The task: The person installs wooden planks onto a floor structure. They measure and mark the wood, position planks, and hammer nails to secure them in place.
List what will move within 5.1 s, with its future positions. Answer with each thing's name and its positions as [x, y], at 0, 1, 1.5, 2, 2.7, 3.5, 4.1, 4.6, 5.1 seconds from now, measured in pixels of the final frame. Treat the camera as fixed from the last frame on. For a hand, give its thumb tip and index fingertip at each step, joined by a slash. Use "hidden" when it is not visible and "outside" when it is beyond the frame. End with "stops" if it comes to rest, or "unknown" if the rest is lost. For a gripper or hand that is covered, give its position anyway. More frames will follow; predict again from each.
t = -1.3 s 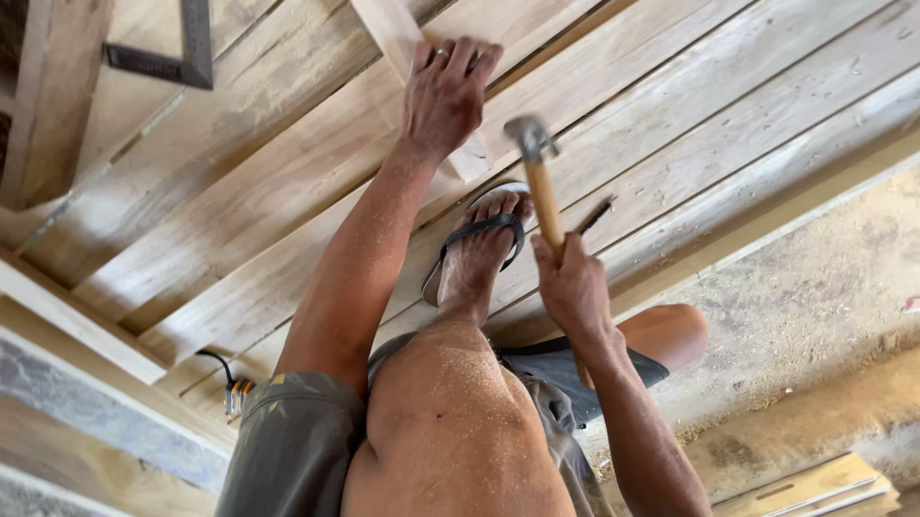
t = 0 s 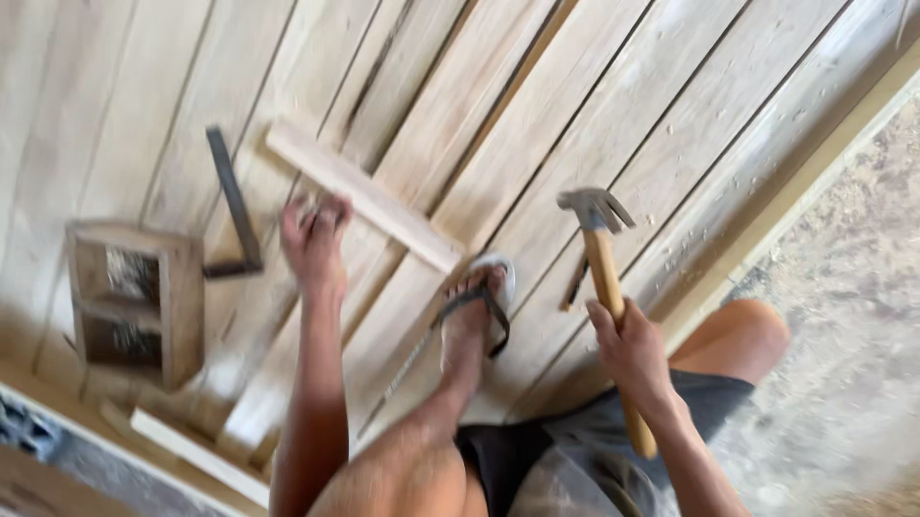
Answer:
claw hammer with wooden handle: [607, 287] [474, 243] [466, 237] [505, 242] [528, 265] [475, 238] [493, 227] [478, 228] [560, 234]
left hand: [327, 202]/[312, 191] [399, 206]/[398, 196] [397, 206]/[395, 196] [368, 208]/[356, 199] [354, 204]/[348, 200] [379, 187]/[369, 188] [374, 180]/[364, 182] [359, 164]/[336, 160] [137, 254]/[137, 245]
right hand: [592, 304]/[602, 306] [469, 268]/[492, 268] [464, 262]/[492, 266] [500, 262]/[524, 274] [520, 281]/[543, 292] [472, 265]/[492, 261] [465, 237]/[478, 249] [484, 256]/[509, 249] [551, 262]/[581, 260]

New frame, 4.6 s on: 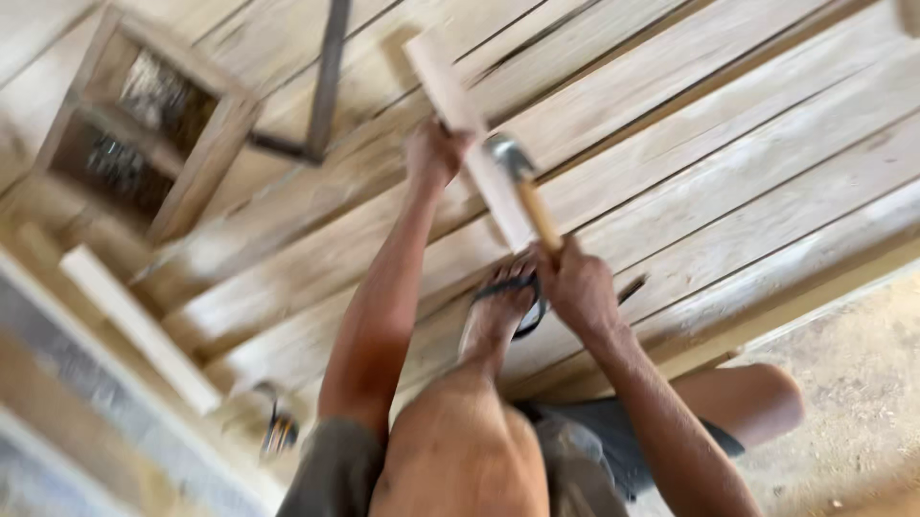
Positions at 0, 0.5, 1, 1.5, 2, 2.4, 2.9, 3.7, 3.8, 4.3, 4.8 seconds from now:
claw hammer with wooden handle: [543, 230] [597, 265] [605, 272] [612, 278] [553, 198] [544, 188] [557, 186] [562, 183] [575, 151] [618, 80] [592, 191]
small metal nail: hidden hidden [145, 90] [455, 145] [474, 148] [476, 151] [474, 150] [472, 148] [472, 148] hidden hidden
left hand: [476, 119]/[452, 102] [182, 86]/[181, 75] [167, 85]/[151, 68] [456, 148]/[456, 144] [478, 145]/[473, 139] [476, 146]/[473, 137] [453, 78]/[406, 40] [431, 114]/[422, 86] [445, 89]/[403, 56] [459, 63]/[397, 18] [461, 72]/[399, 19]
right hand: [540, 257]/[560, 260] [582, 286]/[602, 295] [592, 287]/[607, 300] [596, 288]/[609, 301] [544, 220]/[564, 230] [536, 201]/[563, 217] [552, 207]/[567, 218] [549, 195]/[578, 216] [568, 170]/[584, 193] [595, 151]/[602, 181] [554, 217]/[574, 217]

